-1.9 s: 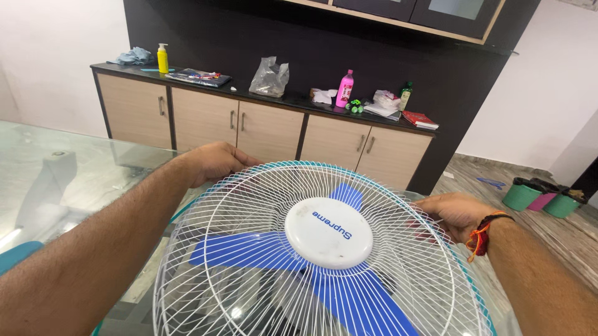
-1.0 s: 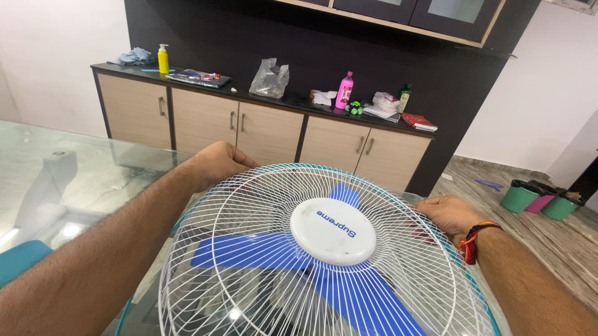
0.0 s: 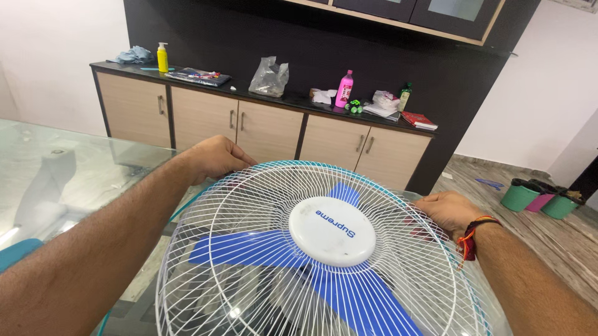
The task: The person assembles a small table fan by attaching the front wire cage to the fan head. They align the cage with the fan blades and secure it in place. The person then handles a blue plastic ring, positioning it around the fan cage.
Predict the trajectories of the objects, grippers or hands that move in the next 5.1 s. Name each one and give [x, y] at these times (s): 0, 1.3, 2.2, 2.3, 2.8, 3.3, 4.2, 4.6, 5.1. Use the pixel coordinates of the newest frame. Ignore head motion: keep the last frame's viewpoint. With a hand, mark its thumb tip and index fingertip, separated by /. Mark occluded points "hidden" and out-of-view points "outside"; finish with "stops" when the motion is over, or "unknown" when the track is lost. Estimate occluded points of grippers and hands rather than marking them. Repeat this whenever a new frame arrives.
white front wire cage with Supreme cap: [332, 231] [332, 230] [329, 243] [326, 251] [313, 311] [304, 319] outside outside outside
table fan with blue blades: [324, 255] [325, 253] [325, 251] [325, 249] [325, 241] [323, 241] [318, 253] [316, 252] [312, 253]
left hand: [252, 172]/[255, 169] [256, 171]/[255, 171] [252, 174]/[253, 169] [253, 173]/[253, 168] [243, 176]/[248, 169] [241, 176]/[246, 169] [234, 179]/[234, 177] [233, 181]/[232, 178] [229, 181]/[227, 178]
right hand: [411, 206]/[407, 214] [411, 206]/[406, 210] [410, 207]/[409, 210] [411, 206]/[411, 209] [409, 202]/[407, 203] [406, 204]/[408, 202] [421, 209]/[418, 203] [442, 225]/[446, 217] [459, 245]/[459, 242]

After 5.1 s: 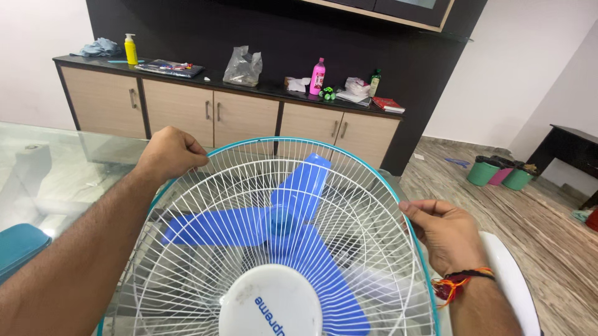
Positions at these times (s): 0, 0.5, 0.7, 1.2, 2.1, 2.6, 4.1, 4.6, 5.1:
white front wire cage with Supreme cap: [271, 308] [276, 320] outside outside outside outside outside outside outside
table fan with blue blades: [282, 222] [287, 225] [287, 229] [287, 238] [291, 219] [292, 218] [290, 223] [289, 226] [288, 229]
left hand: [203, 162]/[201, 160] [201, 161]/[193, 162] [191, 175]/[200, 164] [181, 183]/[182, 174] [182, 188]/[190, 173] [186, 184]/[188, 175] [183, 187]/[186, 181] stops
right hand: [407, 205]/[408, 203] [406, 231]/[407, 214] [407, 232]/[409, 214] [410, 233]/[416, 215] [409, 222]/[410, 217] [405, 217]/[410, 214] [411, 220]/[412, 221] [411, 220]/[415, 226] [421, 225]/[420, 231]

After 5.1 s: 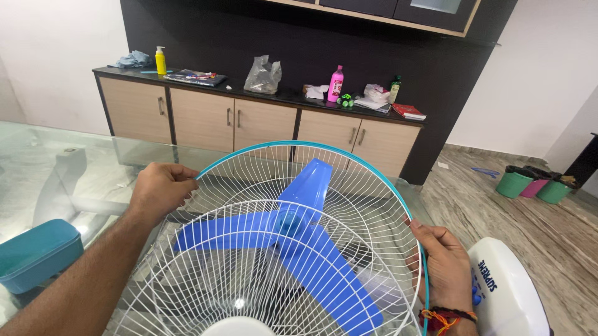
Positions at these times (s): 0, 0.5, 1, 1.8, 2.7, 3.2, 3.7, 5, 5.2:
white front wire cage with Supreme cap: [237, 331] [239, 332] [240, 332] [241, 333] [242, 332] [243, 333] [243, 334] outside outside
left hand: [194, 185]/[197, 180] [192, 185]/[196, 179] [192, 184]/[194, 180] [188, 185]/[191, 182] [188, 187]/[191, 183] [188, 186]/[190, 184] [188, 188]/[191, 184] [188, 186]/[186, 187] [187, 188]/[185, 189]
right hand: [419, 225]/[418, 231] [417, 217]/[412, 212] [414, 218]/[412, 214] [411, 217]/[409, 214] [411, 212]/[409, 208] [413, 217]/[409, 213] [412, 214]/[409, 209] [423, 229]/[411, 228] [434, 242]/[412, 231]

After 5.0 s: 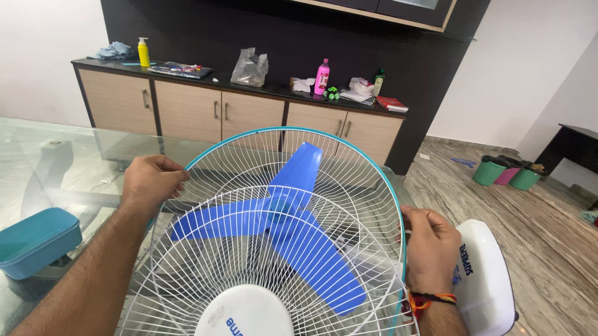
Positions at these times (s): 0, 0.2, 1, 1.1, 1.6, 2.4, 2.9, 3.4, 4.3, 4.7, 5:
white front wire cage with Supreme cap: [244, 322] [248, 327] [268, 315] [274, 306] [288, 288] [301, 271] [291, 255] [304, 223] [305, 202] [299, 194] [299, 189]
teal plastic ring: [285, 128] [284, 129] [287, 130] [288, 127] [289, 130] [294, 130] [291, 143] [287, 138] [285, 148] [287, 169] [263, 179]
table fan with blue blades: [279, 211] [282, 210] [287, 210] [289, 208] [292, 205] [295, 202] [294, 206] [299, 207] [295, 215] stops
left hand: [185, 176]/[182, 177] [184, 177]/[182, 178] [183, 172]/[183, 176] [184, 168]/[184, 174] [194, 174]/[197, 171] [208, 200]/[207, 198] [217, 170]/[199, 188] [185, 162]/[212, 178] [186, 178]/[208, 191] [185, 189]/[203, 198] [181, 186]/[177, 185]
right hand: [410, 211]/[399, 211] [420, 221]/[400, 212] [376, 256]/[401, 220] [372, 243]/[396, 211] [378, 222]/[390, 213] [393, 198]/[395, 203] [377, 207]/[380, 217] [392, 195]/[400, 222] [409, 198]/[403, 204] [464, 201]/[428, 188] [427, 197]/[425, 174]

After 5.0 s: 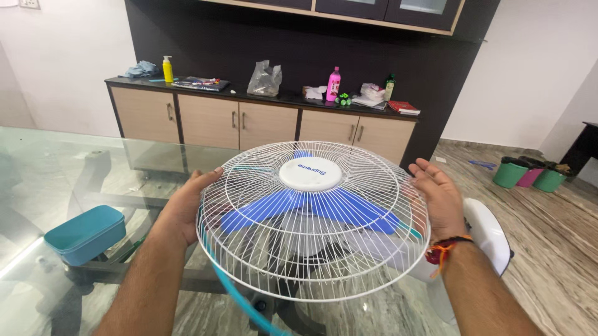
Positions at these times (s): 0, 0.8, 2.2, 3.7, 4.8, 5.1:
teal plastic ring: [280, 169] [278, 159] [278, 159] [280, 160] [307, 140] [307, 133]
left hand: [217, 173]/[212, 175] [235, 166]/[230, 180] [235, 169]/[233, 180] [225, 160]/[233, 179] [205, 164]/[212, 178] [203, 171]/[208, 165]
right hand: [417, 179]/[416, 162] [399, 177]/[394, 183] [401, 182]/[394, 190] [398, 190]/[403, 185] [422, 201]/[416, 195] [426, 200]/[418, 199]

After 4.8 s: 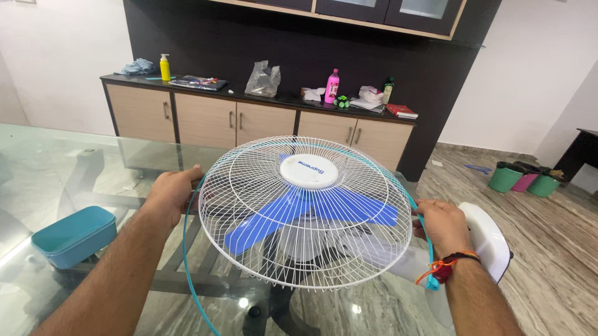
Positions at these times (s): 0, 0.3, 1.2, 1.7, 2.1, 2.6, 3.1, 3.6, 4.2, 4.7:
teal plastic ring: [304, 145] [304, 138] [298, 139] [299, 131] [295, 136] stops
left hand: [199, 168]/[206, 182] [197, 174]/[202, 169] [214, 154]/[216, 155] [230, 140]/[231, 142] [239, 141]/[243, 139] [240, 149]/[245, 150] [245, 148]/[248, 150] stops
right hand: [420, 209]/[414, 203] [424, 208]/[416, 207] [394, 178]/[395, 181] [381, 169]/[371, 159] [371, 164]/[363, 158] [370, 164]/[367, 168] stops

